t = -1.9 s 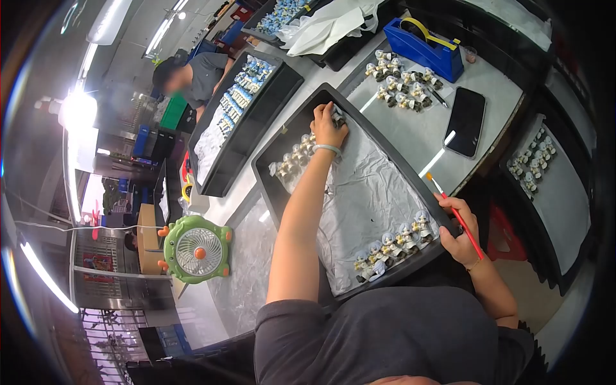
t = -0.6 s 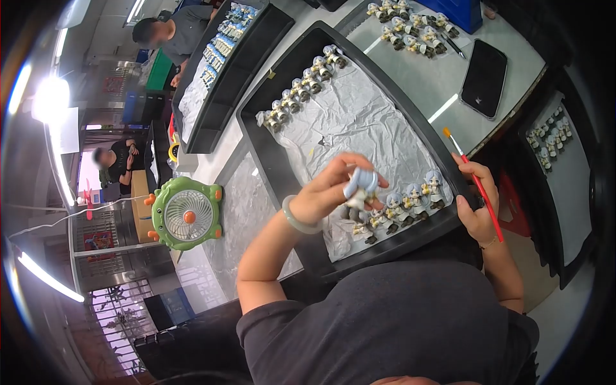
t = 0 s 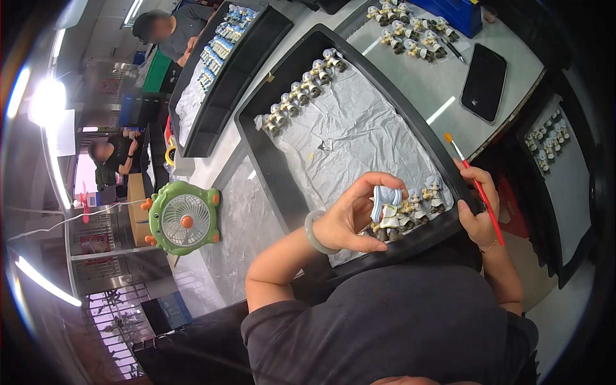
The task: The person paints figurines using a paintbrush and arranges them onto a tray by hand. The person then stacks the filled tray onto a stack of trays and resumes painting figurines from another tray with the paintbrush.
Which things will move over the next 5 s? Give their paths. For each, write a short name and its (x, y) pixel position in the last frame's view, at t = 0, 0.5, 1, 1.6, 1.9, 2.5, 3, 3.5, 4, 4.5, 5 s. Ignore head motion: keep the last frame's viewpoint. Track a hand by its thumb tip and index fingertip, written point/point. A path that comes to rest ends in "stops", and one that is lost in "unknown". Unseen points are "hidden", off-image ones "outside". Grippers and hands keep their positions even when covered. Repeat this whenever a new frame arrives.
blue-haired figurine: (385, 208) (393, 215) (398, 201) (408, 214) (411, 198) (405, 187) (396, 206) (282, 144) stops
blue-haired figurine: (365, 235) (365, 235) (365, 235) (365, 235) (365, 235) (365, 235) (365, 235) (365, 235) (365, 235) (355, 226) (385, 197)
left hand: (383, 257)/(397, 181) (390, 233)/(405, 197) (394, 211)/(408, 196) (406, 234)/(418, 211) (409, 221)/(419, 190) (398, 201)/(395, 174) (395, 221)/(390, 183) (283, 150)/(283, 130) (289, 155)/(276, 131) (354, 222)/(356, 208) (373, 239)/(392, 158)

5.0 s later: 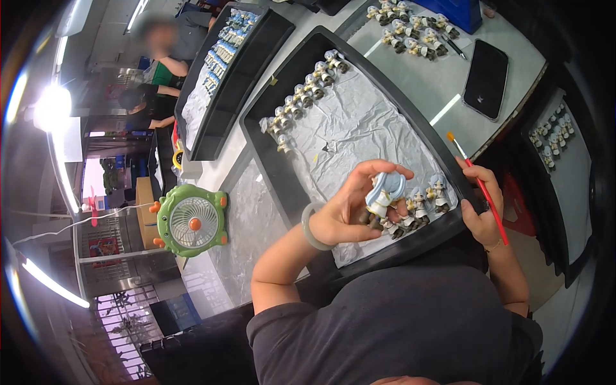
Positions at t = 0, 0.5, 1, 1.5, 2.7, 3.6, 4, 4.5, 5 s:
blue-haired figurine: (383, 197) (390, 208) (390, 212) (306, 132) (294, 136) stops
blue-haired figurine: (392, 226) (392, 226) (392, 226) (392, 226) (365, 190) (392, 203) (389, 208) (294, 122) (306, 129)
left hand: (374, 240)/(392, 159) (387, 233)/(400, 183) (396, 234)/(394, 189) (320, 151)/(301, 117) (365, 186)/(374, 173) (390, 229)/(401, 179) (392, 233)/(392, 187) (303, 133)/(289, 108) (309, 141)/(308, 119)

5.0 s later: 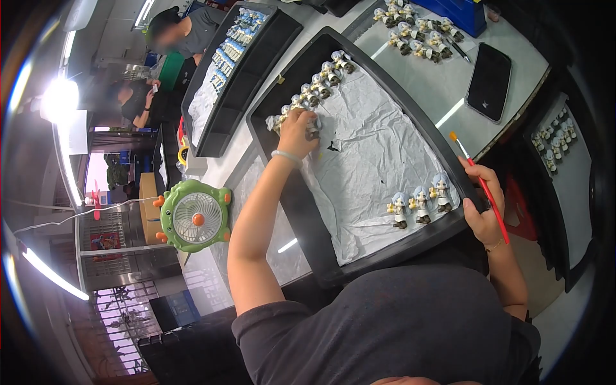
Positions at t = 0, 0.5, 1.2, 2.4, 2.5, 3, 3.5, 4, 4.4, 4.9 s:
blue-haired figurine: (398, 210) (398, 210) (408, 178) (413, 203) (405, 185) (321, 112) stops
blue-haired figurine: (421, 205) (421, 205) (421, 205) (421, 205) (421, 205) (421, 205) (423, 204) (406, 189) (406, 209) (410, 210)
left hand: (315, 140)/(314, 117) (332, 142)/(321, 114) (394, 184)/(414, 146) (408, 230)/(412, 185) (402, 213)/(404, 166) (327, 128)/(312, 100) (421, 201)/(418, 180) (397, 188)/(420, 156) (389, 245)/(415, 177) (408, 237)/(413, 189)

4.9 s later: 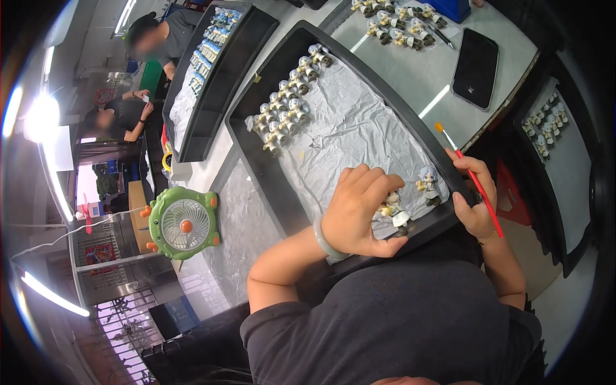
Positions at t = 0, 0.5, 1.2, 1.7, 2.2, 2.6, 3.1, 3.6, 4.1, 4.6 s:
blue-haired figurine: (395, 211) (395, 214) (314, 104) stops
blue-haired figurine: (428, 187) (428, 187) (428, 187) (430, 186) (377, 189) (391, 202) (394, 202) (393, 203) (380, 165) (321, 91)
left hand: (395, 237)/(398, 187) (399, 242)/(395, 195) (318, 116)/(304, 86) (432, 183)/(428, 161) (355, 219)/(389, 153) (386, 225)/(394, 173) (384, 225)/(398, 176) (385, 227)/(393, 177) (380, 185)/(380, 139) (333, 103)/(310, 73)

